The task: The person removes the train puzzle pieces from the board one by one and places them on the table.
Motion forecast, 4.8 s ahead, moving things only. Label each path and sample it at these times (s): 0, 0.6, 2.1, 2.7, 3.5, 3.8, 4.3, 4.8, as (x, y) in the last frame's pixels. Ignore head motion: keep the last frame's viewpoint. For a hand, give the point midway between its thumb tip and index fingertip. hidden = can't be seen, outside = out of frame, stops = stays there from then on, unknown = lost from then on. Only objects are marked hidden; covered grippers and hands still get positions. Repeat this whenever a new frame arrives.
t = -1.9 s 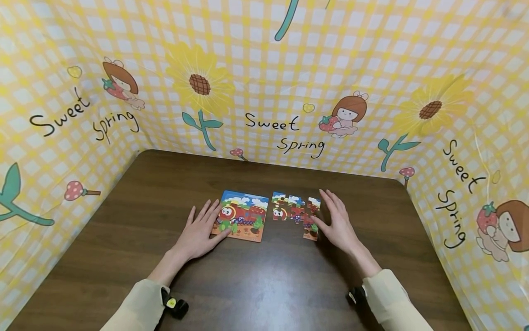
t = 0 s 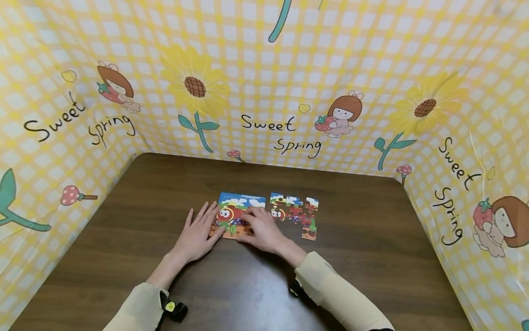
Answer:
puzzle edge piece with train wheels and sand: (238, 230) (239, 230) (256, 226) (281, 225) (288, 231) stops
right hand: (229, 226) (228, 225) (243, 221) (268, 221) (278, 228) stops

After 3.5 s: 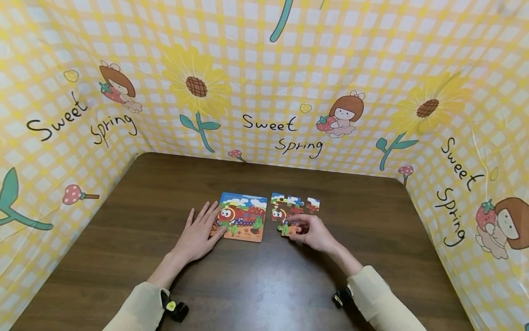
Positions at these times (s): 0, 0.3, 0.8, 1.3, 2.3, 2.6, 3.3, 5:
right hand: (279, 228) (279, 229) (279, 228) (279, 226) (285, 207) (285, 209) (288, 198) (221, 222)

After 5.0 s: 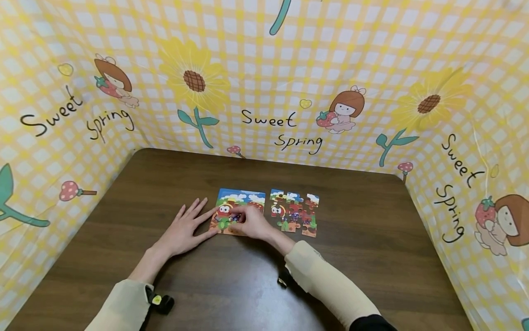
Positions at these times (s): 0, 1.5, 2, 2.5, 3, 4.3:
puzzle corner piece with green cactus: (222, 224) (221, 224) (221, 224) (235, 223) (260, 224) (274, 226)
right hand: (220, 218) (216, 221) (218, 220) (231, 214) (255, 220) (267, 226)

